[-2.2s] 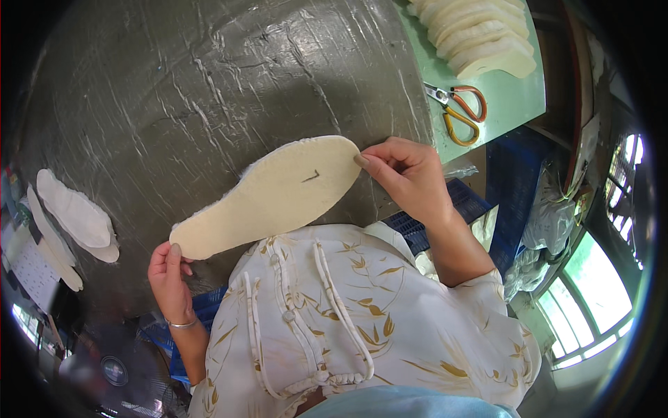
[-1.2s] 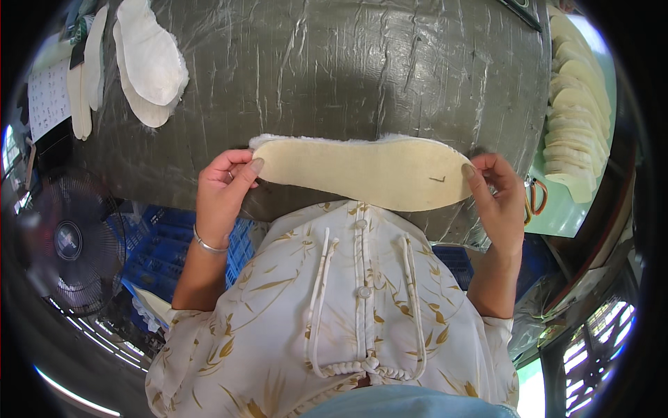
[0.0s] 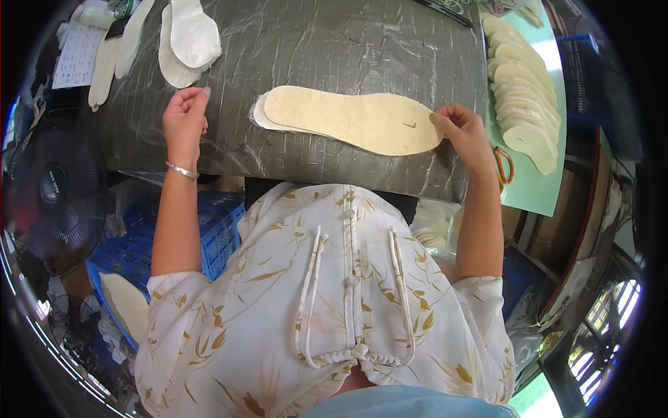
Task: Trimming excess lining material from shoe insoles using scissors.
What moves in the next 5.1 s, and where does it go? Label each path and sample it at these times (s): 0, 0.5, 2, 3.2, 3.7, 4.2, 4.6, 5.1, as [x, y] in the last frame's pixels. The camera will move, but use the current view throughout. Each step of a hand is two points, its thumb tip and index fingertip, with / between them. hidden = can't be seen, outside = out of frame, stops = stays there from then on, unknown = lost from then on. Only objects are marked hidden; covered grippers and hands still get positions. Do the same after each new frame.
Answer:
beige flat insole: [353, 118] [423, 53] [356, 19] outside outside outside outside [369, 9]
white fleece insole lining: [261, 117] [436, 75] [346, 133] [386, 82] [368, 78] [347, 61] [346, 62] [356, 62]
left hand: [213, 94]/[207, 90] [423, 93]/[437, 30] outside [351, 7]/outside [261, 1]/outside [251, 1]/outside [258, 7]/outside outside
right hand: [436, 118]/[435, 117] [489, 19]/[447, 11] [431, 94]/[447, 80] [464, 68]/[497, 33] [451, 62]/[475, 49] [422, 58]/[446, 51] [422, 65]/[447, 68] [463, 73]/[442, 43]

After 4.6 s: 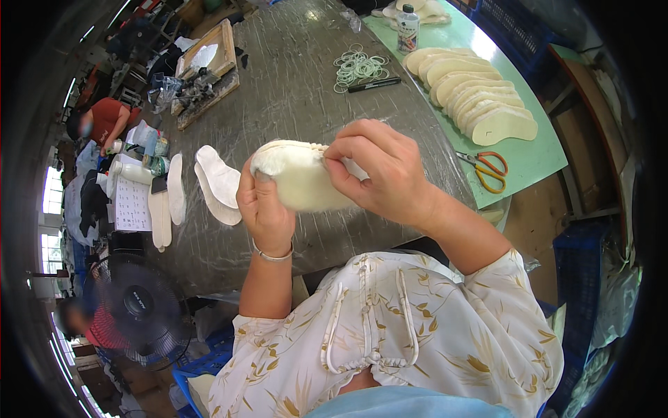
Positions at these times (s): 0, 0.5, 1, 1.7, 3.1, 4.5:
beige flat insole: [297, 145] [303, 148] [308, 148] [321, 152] [354, 187] [296, 185]
white fleece insole lining: [305, 180] [312, 176] [316, 176] [318, 172] [358, 196] [310, 178]
left hand: [259, 171]/[272, 147] [237, 163]/[252, 141] [225, 154]/[240, 132] [211, 147]/[225, 126] [336, 204]/[340, 195] [264, 154]/[300, 132]
right hand: [336, 160]/[341, 155] [355, 148]/[341, 139] [354, 153]/[342, 150] [378, 159]/[364, 159] [401, 171]/[393, 154] [299, 130]/[293, 124]

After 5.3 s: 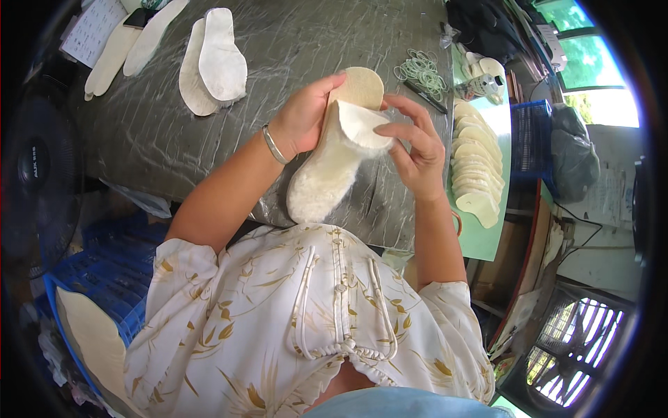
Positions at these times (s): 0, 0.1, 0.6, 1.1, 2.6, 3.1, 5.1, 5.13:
beige flat insole: [353, 94] [339, 104] [344, 104] [395, 87] [434, 86] [423, 96] [367, 59] [381, 64]
white fleece insole lining: [339, 157] [347, 163] [357, 197] [378, 138] [413, 139] [427, 126] [342, 81] [356, 76]
left hand: [341, 73]/[373, 87] [328, 64]/[360, 74] [331, 43]/[361, 53] [385, 63]/[411, 82] [416, 73]/[445, 111] [435, 161]/[446, 115] [314, 29]/[345, 26] [304, 26]/[336, 22]
right hand: [388, 142]/[381, 132] [386, 169]/[380, 165] [410, 214]/[404, 203] [431, 120]/[442, 97] [462, 126]/[476, 106] [456, 129]/[467, 110] [420, 99]/[416, 68] [415, 104]/[413, 74]

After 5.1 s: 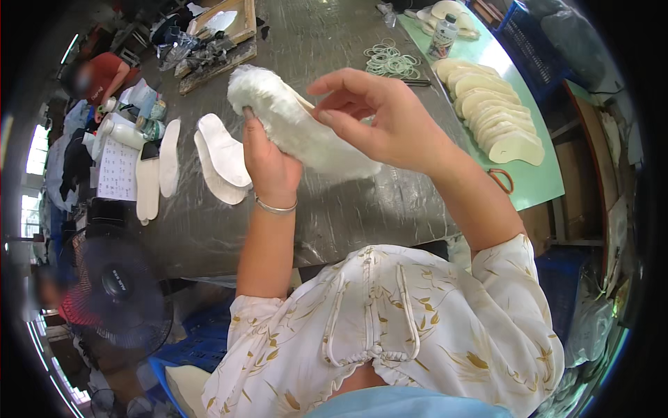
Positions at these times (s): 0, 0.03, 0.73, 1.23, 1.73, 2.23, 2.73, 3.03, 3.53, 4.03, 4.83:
beige flat insole: [303, 102] [305, 104] [294, 113] [291, 116] [304, 113] [320, 114] [327, 123] [328, 119] [325, 111] [321, 104] [312, 89]
white fleece insole lining: [297, 131] [294, 127] [289, 132] [282, 133] [299, 135] [314, 137] [319, 143] [320, 140] [320, 133] [345, 117] [342, 127]
left hand: [250, 112]/[272, 90] [243, 114]/[265, 92] [214, 118]/[227, 96] [215, 116]/[218, 97] [217, 115]/[230, 98] [224, 117]/[237, 104] [234, 120]/[249, 107] [242, 118]/[258, 105] [246, 112]/[265, 93] [301, 105]/[324, 90] [298, 69]/[325, 72]
right hand: [333, 115]/[319, 93] [333, 121]/[320, 99] [339, 118]/[333, 100] [340, 140]/[337, 128] [365, 148]/[362, 127] [394, 142]/[382, 132] [396, 161]/[382, 144] [402, 165]/[388, 148] [374, 151]/[369, 126] [362, 101]/[362, 82] [356, 102]/[356, 96]

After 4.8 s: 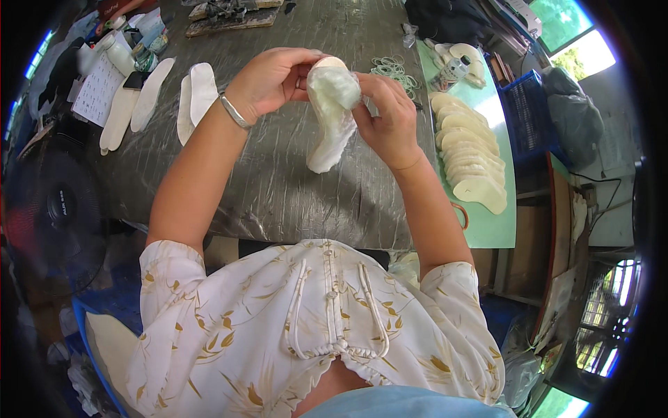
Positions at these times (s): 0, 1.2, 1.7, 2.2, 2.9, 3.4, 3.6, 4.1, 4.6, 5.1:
beige flat insole: [326, 67] [345, 147] [320, 179] stops
white fleece insole lining: [334, 115] [382, 166] [361, 151] [353, 173] [345, 181] [341, 178] [337, 179] [331, 181] [330, 180] [328, 170]
left hand: [316, 48]/[337, 61] [329, 101]/[315, 108] [325, 107]/[325, 95] [268, 125]/[293, 127] [300, 196]/[290, 177] [286, 177]/[281, 157] [273, 171]/[268, 147] [263, 167]/[258, 156] [261, 168]/[258, 156] [269, 170]/[266, 156]
right hand: [355, 97]/[358, 90] [396, 183]/[402, 161] [379, 145]/[381, 124] [343, 156]/[337, 134] [391, 193]/[388, 178] [387, 196]/[387, 192] [385, 193]/[386, 187] [385, 195]/[386, 187] [383, 194]/[385, 186] [370, 173]/[369, 159]

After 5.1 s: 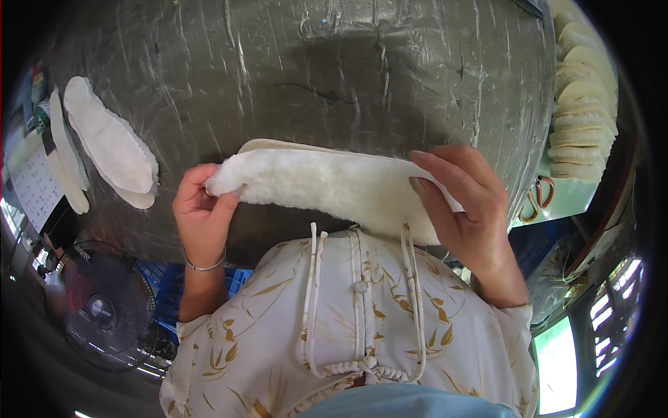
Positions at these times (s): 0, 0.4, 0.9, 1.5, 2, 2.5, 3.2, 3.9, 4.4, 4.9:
beige flat insole: [297, 146] [297, 146] [297, 146] [297, 146] [297, 146] hidden hidden [360, 223] [372, 290] [315, 375]
white fleece insole lining: [334, 185] [323, 183] [310, 180] [300, 183] [300, 178] [276, 173] [342, 174] [411, 193] [417, 251] [377, 324]
left hand: [236, 191]/[220, 168] [239, 193]/[223, 168] [246, 186]/[219, 149] [243, 195]/[205, 169] [241, 184]/[205, 158] [250, 171]/[217, 147] [252, 140]/[224, 116] [177, 368]/[126, 182] [342, 292]/[344, 251] [311, 339]/[303, 310]
right hand: [422, 184]/[423, 159] [369, 165]/[369, 160] [358, 161]/[348, 143] [326, 166]/[317, 154] [315, 148]/[327, 148] [296, 187]/[276, 150] [321, 138]/[327, 116] [469, 167]/[419, 111] [523, 195]/[504, 96] [457, 341]/[511, 259]

